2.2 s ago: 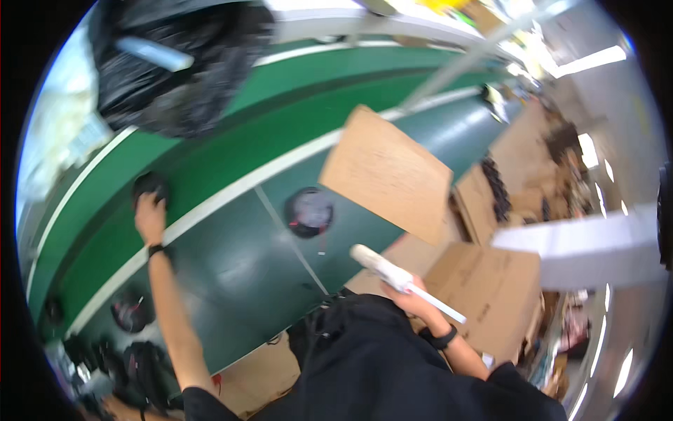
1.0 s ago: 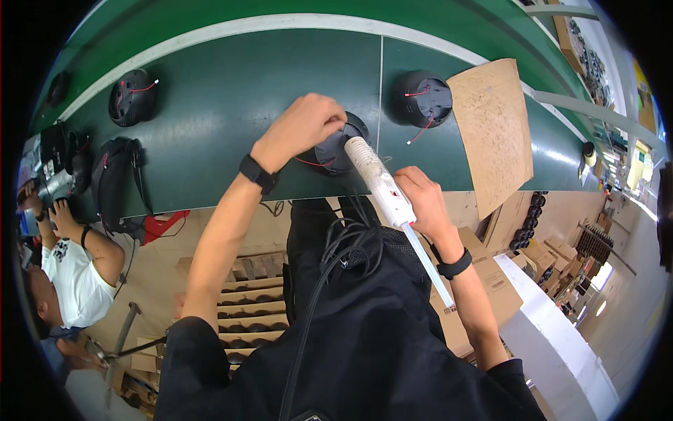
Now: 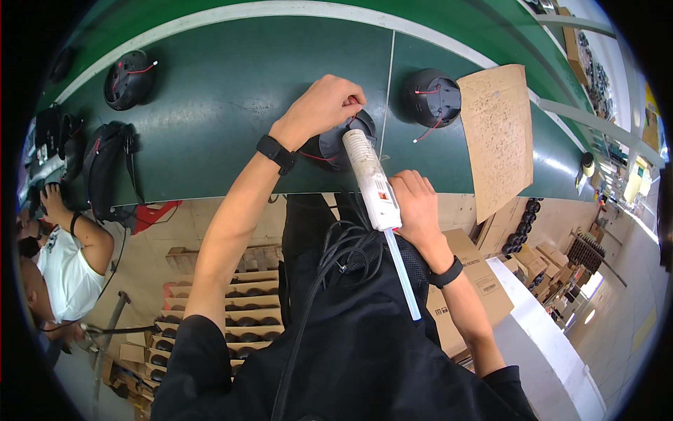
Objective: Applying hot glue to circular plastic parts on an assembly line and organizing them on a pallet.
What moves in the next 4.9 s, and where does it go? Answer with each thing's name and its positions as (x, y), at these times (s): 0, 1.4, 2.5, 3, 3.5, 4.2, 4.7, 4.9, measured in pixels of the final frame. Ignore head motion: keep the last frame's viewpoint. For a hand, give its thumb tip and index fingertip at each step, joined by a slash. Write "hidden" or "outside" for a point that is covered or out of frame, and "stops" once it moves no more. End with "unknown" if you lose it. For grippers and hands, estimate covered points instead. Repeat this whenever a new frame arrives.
white hot glue gun: (373, 184) (388, 181) (386, 180) (394, 199) (386, 194) (389, 195) (394, 192) (400, 184)
left hand: (359, 106)/(361, 102) (314, 142)/(309, 124) (312, 156)/(311, 151) (341, 127)/(341, 121) (343, 121)/(343, 116) (321, 135)/(321, 132) (293, 137)/(302, 136) (293, 145)/(294, 123)
right hand: (384, 195)/(390, 189) (387, 195)/(392, 183) (390, 201)/(397, 194) (399, 212)/(404, 202) (400, 216)/(405, 203) (403, 216)/(412, 206) (395, 210)/(401, 201) (402, 202)/(407, 190)

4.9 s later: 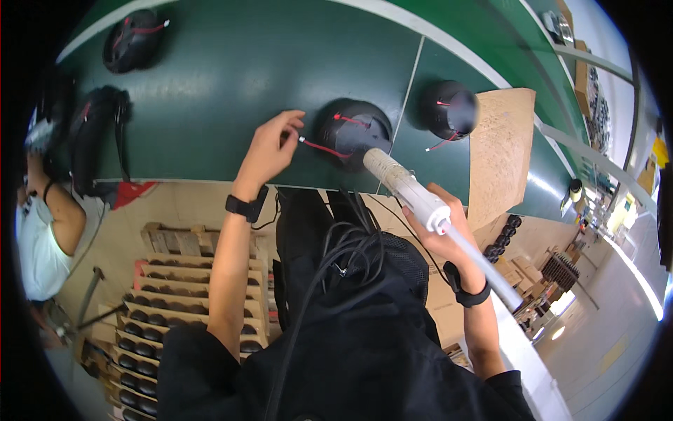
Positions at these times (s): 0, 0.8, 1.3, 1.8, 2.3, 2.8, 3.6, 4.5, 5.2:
white hot glue gun: (412, 194) (336, 113) (348, 79) stops
round black plastic part with red wires: (355, 134) (213, 111) (210, 131) (212, 171) (362, 204) (426, 221) (528, 246) (508, 234) (505, 230)
round black plastic part with red wires: (449, 109) (449, 109) (449, 106) (454, 124) (463, 286) (451, 284) (469, 277) (486, 250) (498, 239)
left hand: (301, 137)/(305, 113) (229, 147)/(184, 95) (219, 158)/(172, 121) (208, 185)/(177, 166) (328, 214)/(331, 188) (412, 229)/(421, 197) (522, 244)/(530, 229) (503, 226)/(507, 226) (497, 224)/(504, 222)
right hand: (410, 212)/(416, 200) (345, 144)/(354, 119) (424, 112)/(478, 99) (422, 139)/(473, 114) (452, 293)/(468, 273) (449, 283)/(450, 281) (472, 273)/(460, 278) (489, 246)/(479, 254) (495, 233)/(492, 245)

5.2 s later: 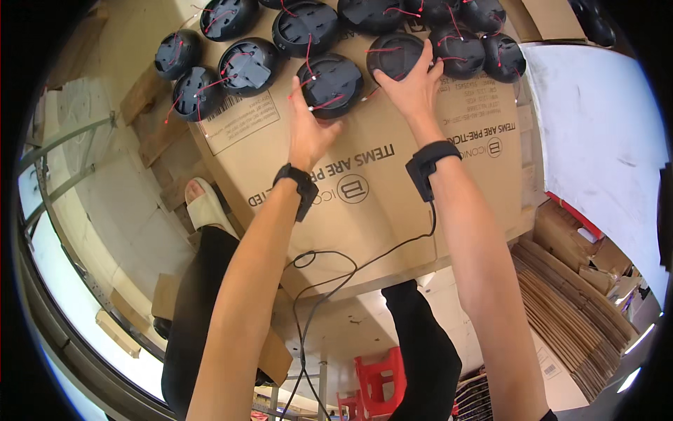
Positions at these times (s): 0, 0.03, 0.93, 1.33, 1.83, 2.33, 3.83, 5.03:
round black plastic part with red wires: (330, 85) (334, 85) (353, 89) (353, 89) (353, 89) (353, 89) (353, 89) hidden
round black plastic part with red wires: (396, 59) (399, 61) (415, 69) (415, 69) (415, 69) (415, 69) hidden hidden
left hand: (343, 126)/(296, 79) (349, 131)/(303, 84) (358, 334)/(354, 318) (437, 384)/(436, 368) outside outside/(325, 417) (413, 415)/(413, 412) (480, 385)/(485, 380)
right hand: (378, 80)/(430, 44) (380, 78)/(433, 46) (480, 292)/(479, 279) (523, 357)/(522, 352) (480, 369)/(476, 363) (473, 375)/(471, 368) outside outside

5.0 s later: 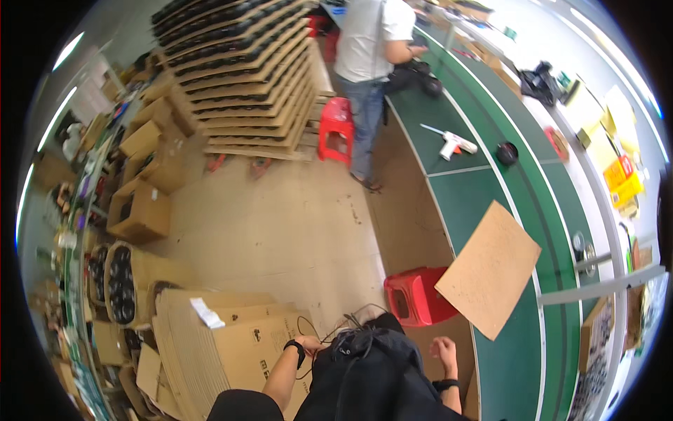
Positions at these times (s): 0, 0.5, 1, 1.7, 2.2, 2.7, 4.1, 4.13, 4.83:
white hot glue gun: (455, 143) (455, 143) (455, 143) (462, 149) (515, 238) (489, 253) hidden hidden (475, 240)
round black plastic part with red wires: (507, 154) (507, 154) (507, 154) (507, 154) (507, 154) (507, 154) (495, 183) (496, 184) (498, 193)
left hand: (325, 351)/(320, 356) (308, 290)/(301, 293) (303, 249)/(296, 252) (337, 174)/(336, 178) (409, 144)/(411, 145) (491, 169)/(488, 170) (466, 189)/(473, 185) (467, 191)/(473, 186) (479, 206)/(476, 203)
right hand: (438, 340)/(433, 341) (461, 279)/(457, 278) (444, 185)/(449, 188) (452, 156)/(459, 158) (501, 239)/(501, 240) (478, 255)/(476, 260) unknown

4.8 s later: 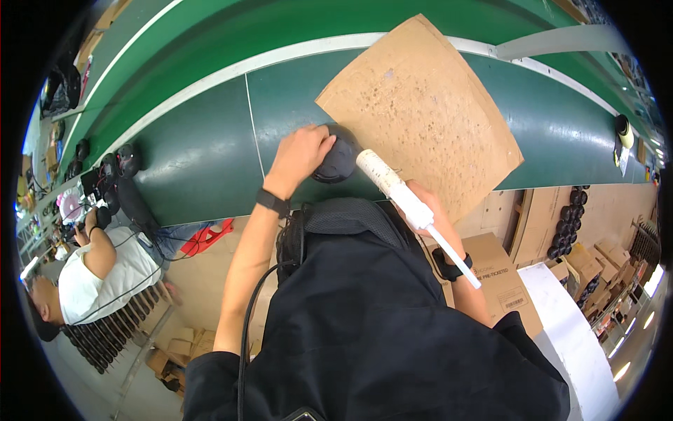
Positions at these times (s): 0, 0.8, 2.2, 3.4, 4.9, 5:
white hot glue gun: (399, 193) (355, 192) (353, 192) (355, 202) (356, 192) (358, 195)
left hand: (329, 134)/(321, 135) (339, 121)/(340, 119) (320, 148)/(322, 145) (326, 142)/(323, 149) (309, 151)/(306, 157) (305, 158)/(303, 163)
right hand: (400, 210)/(400, 196) (359, 213)/(374, 199) (359, 211)/(375, 207) (375, 225)/(386, 211) (387, 218)/(396, 209) (388, 219)/(396, 210)

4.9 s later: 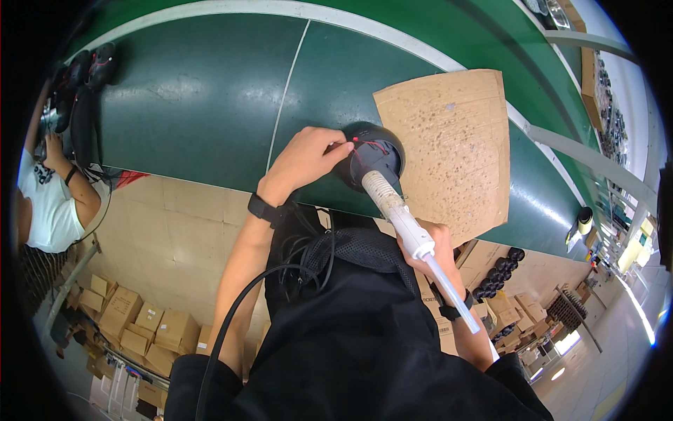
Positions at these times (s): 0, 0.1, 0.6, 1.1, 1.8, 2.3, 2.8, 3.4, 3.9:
white hot glue gun: (401, 218) (401, 221) (406, 222) (450, 225) (443, 154) stops
round black plastic part with red wires: (370, 157) (369, 157) (367, 157) (376, 159) (290, 148) (291, 138) (282, 214) (395, 239) (502, 248)
left hand: (350, 147)/(338, 150) (342, 152)/(331, 155) (322, 149)/(323, 151) (365, 192)/(371, 129) (291, 177)/(271, 126) (287, 161)/(282, 116) (288, 234)/(281, 198) (389, 254)/(397, 221) (496, 255)/(510, 240)
right hand: (400, 245)/(412, 239) (401, 246)/(412, 240) (402, 239)/(407, 228) (436, 235)/(441, 228) (418, 187)/(438, 176) (346, 298)/(344, 295) (353, 305)/(350, 300) (406, 309)/(404, 305) (423, 320)/(420, 315)

